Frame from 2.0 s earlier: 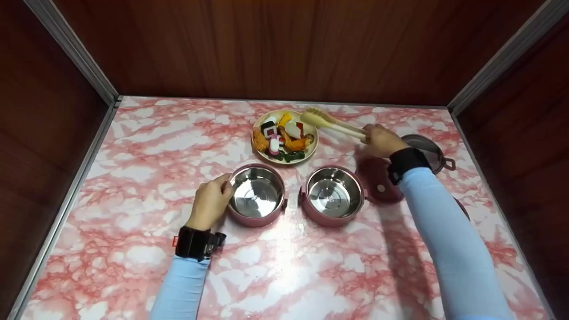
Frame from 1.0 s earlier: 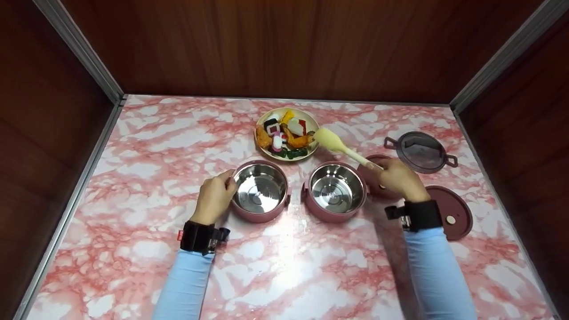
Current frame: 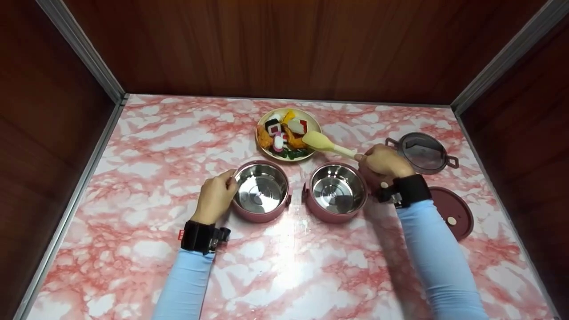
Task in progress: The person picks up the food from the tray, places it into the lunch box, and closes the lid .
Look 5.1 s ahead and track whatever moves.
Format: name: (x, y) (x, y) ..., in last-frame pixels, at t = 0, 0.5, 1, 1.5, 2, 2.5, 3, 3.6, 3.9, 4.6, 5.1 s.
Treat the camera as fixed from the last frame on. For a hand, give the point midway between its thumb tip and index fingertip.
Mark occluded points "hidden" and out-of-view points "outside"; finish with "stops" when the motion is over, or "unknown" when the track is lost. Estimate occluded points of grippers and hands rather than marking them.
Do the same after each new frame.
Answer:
pale yellow tongs: (339, 149) (346, 148) (357, 156) (340, 179) (315, 189) (307, 189) (302, 185) (297, 193) (291, 196) (315, 162) (312, 142)
toy fried chicken wing: (297, 140) (300, 139) (309, 138) (285, 169) (263, 189) (258, 199) (260, 202) (258, 205) (250, 205) stops
right hand: (364, 158) (374, 161) (384, 174) (372, 197) (350, 201) (343, 198) (337, 189) (326, 192) (323, 196) (347, 173) (337, 153)

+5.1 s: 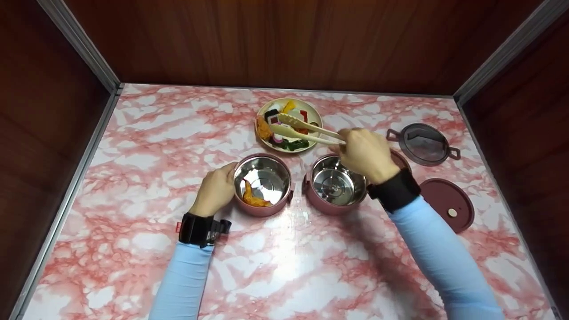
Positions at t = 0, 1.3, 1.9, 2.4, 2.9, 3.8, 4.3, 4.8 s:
pale yellow tongs: (313, 133) (289, 136) (295, 134) (298, 136) (294, 129) (302, 123) (298, 126) (320, 132)
toy fried chicken drumstick: (263, 130) (263, 130) (263, 123) (260, 131) (264, 133) (267, 131) (271, 128) (280, 122)
right hand: (339, 144) (314, 141) (319, 143) (325, 144) (319, 132) (326, 122) (323, 126) (347, 136)

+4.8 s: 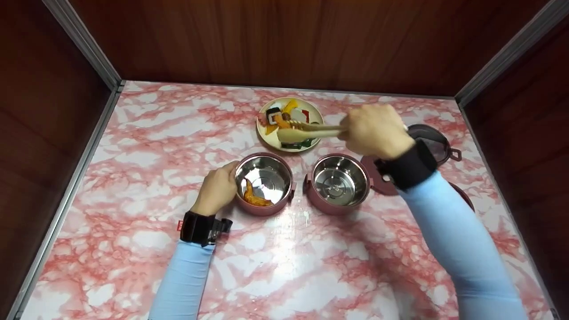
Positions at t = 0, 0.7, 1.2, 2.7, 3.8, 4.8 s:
pale yellow tongs: (322, 132) (300, 183) (298, 180) (300, 180) (357, 152) (340, 121)
toy fried chicken drumstick: (282, 122) (260, 176) (255, 172) (256, 181) stops
right hand: (350, 137) (330, 189) (326, 184) (326, 189) (379, 167) (363, 126)

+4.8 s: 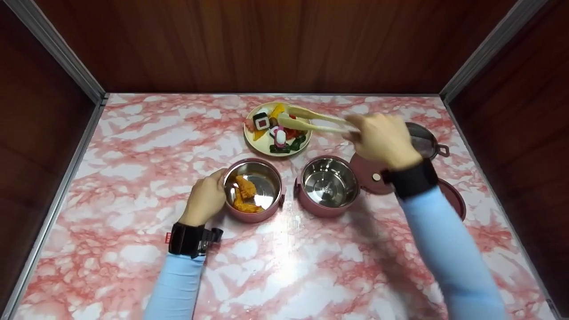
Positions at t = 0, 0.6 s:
pale yellow tongs: (325, 123) (291, 104)
right hand: (348, 126) (307, 102)

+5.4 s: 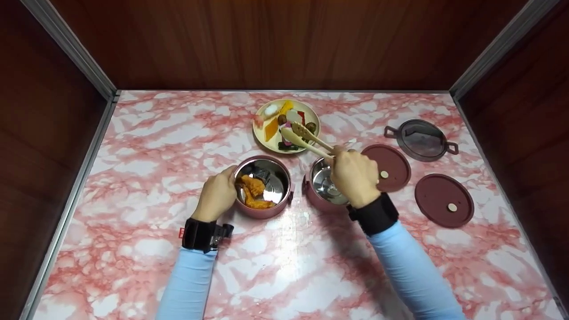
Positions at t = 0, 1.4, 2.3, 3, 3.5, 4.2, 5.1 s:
pale yellow tongs: (317, 145) (325, 141) (337, 159) (319, 181) (304, 169) (304, 168) (334, 114)
pink and white nigiri sushi: (287, 138) (290, 129) (289, 137) (264, 189) (269, 195) stops
right hand: (336, 159) (350, 152) (365, 165) (348, 174) (324, 151) (324, 147) (355, 108)

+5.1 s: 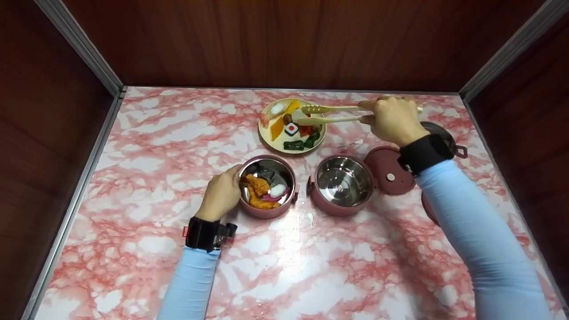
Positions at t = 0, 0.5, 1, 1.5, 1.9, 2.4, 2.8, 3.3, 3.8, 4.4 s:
pale yellow tongs: (341, 115) (338, 114) (336, 113) (348, 115) (352, 122) (344, 143) (326, 167) (316, 170) (300, 174) (301, 176)
translucent white nigiri sushi: (299, 116) (299, 116) (298, 115) (304, 115) (309, 119) (297, 142) (281, 170) (288, 174) (281, 178) (279, 179)
right hand: (363, 110) (357, 111) (355, 110) (370, 114) (378, 120) (373, 142) (357, 161) (343, 160) (324, 169) (329, 169)

